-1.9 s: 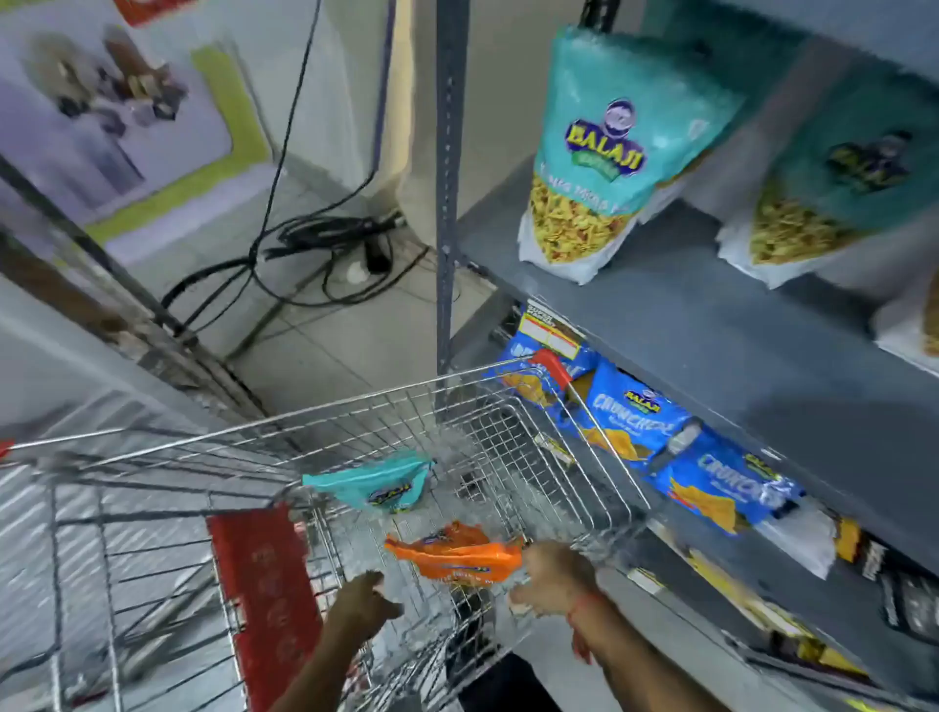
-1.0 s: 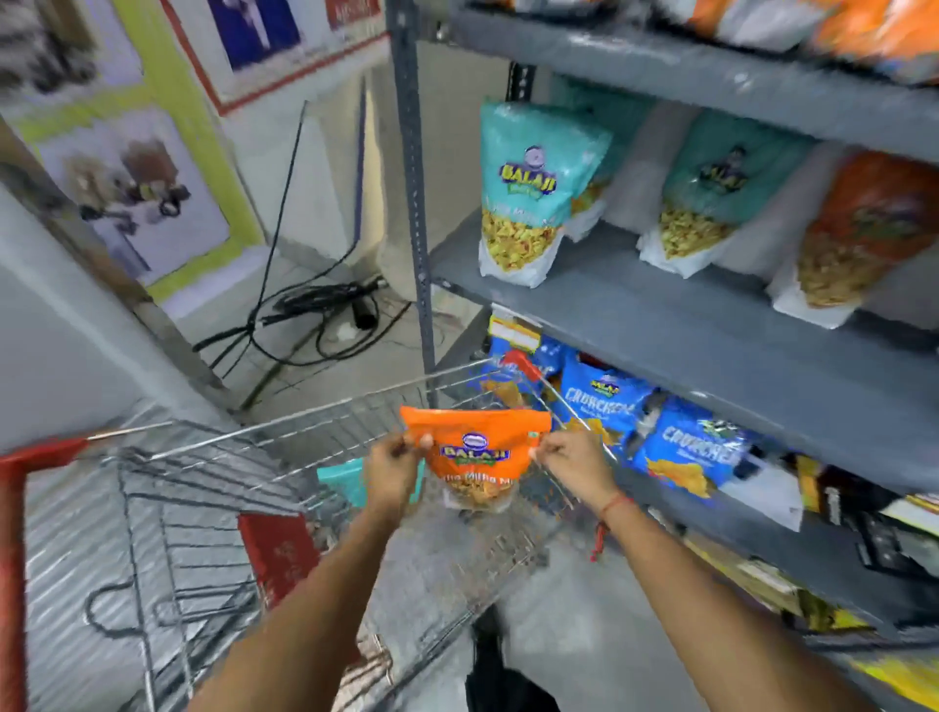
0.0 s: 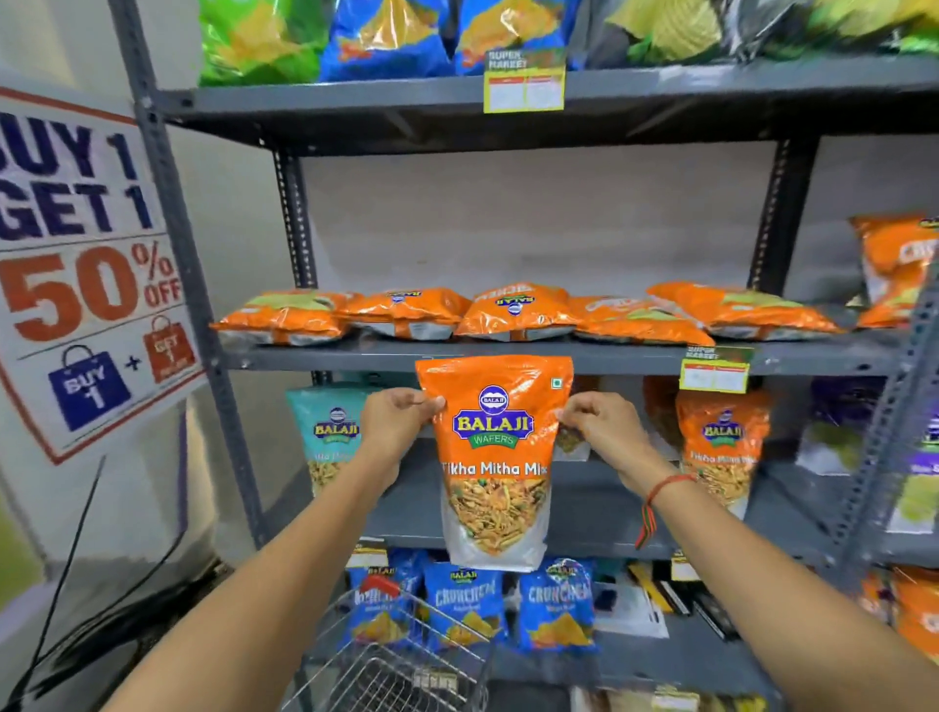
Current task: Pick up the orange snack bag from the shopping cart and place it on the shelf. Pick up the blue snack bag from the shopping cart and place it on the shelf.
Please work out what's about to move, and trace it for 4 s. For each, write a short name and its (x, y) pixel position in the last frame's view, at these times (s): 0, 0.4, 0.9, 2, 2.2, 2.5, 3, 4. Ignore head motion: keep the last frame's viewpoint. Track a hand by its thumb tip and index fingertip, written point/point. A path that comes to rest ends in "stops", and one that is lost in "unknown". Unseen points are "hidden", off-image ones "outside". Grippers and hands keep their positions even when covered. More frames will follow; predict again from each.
orange Balaji Tikha Mitha Mix pouch: (494, 458) (547, 462) (581, 450) stops
teal Balaji Khatta Mitha pouch: outside outside outside outside outside outside outside (454, 403)
left hand: (444, 398)/(439, 410) (509, 423)/(506, 435) (551, 421)/(548, 431) (218, 601)/(211, 601) outside outside outside (386, 350)/(388, 356)
right hand: (557, 412)/(564, 430) (597, 426)/(599, 443) (624, 423)/(622, 436) (345, 576)/(345, 565) (325, 711)/(320, 691) outside outside (510, 353)/(516, 369)

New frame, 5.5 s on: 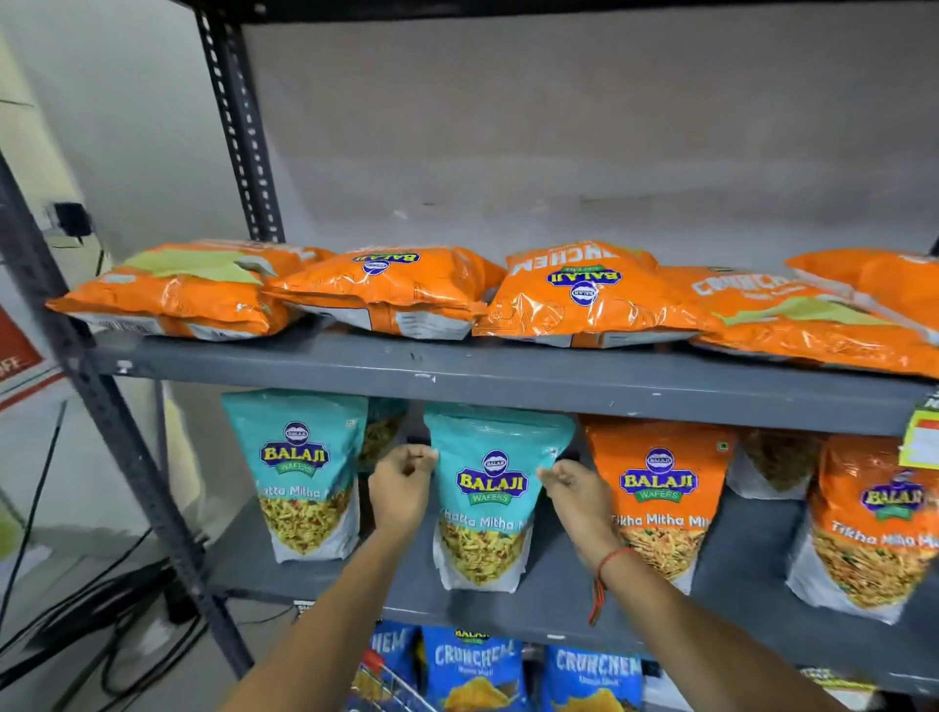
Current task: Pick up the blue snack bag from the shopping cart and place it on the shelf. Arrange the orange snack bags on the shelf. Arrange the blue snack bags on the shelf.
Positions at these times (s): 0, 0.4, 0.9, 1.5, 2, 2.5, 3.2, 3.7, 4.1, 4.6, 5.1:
orange Balaji Tikha Mitha Mix pouch: (873, 526) (873, 526) (873, 526) (873, 526) (873, 526) (873, 526) (873, 526) (885, 523) (899, 527) (899, 527) hidden
left hand: (433, 452)/(436, 457) (483, 569)/(450, 533) (468, 566)/(438, 530) (618, 620)/(589, 583) (644, 581)/(611, 545) (655, 588)/(606, 546) (849, 618)/(796, 572) (867, 605)/(812, 567) (815, 630)/(756, 580) (408, 708)/(365, 646) (274, 596)/(246, 576)
right hand: (538, 468)/(554, 494) (502, 583)/(516, 539) (491, 581)/(513, 529) (667, 643)/(695, 599) (676, 590)/(682, 548) (696, 592)/(715, 545) (915, 631)/(937, 598) (901, 617)/(898, 580) (890, 631)/(920, 612) (521, 705)/(537, 652) (343, 597)/(372, 552)

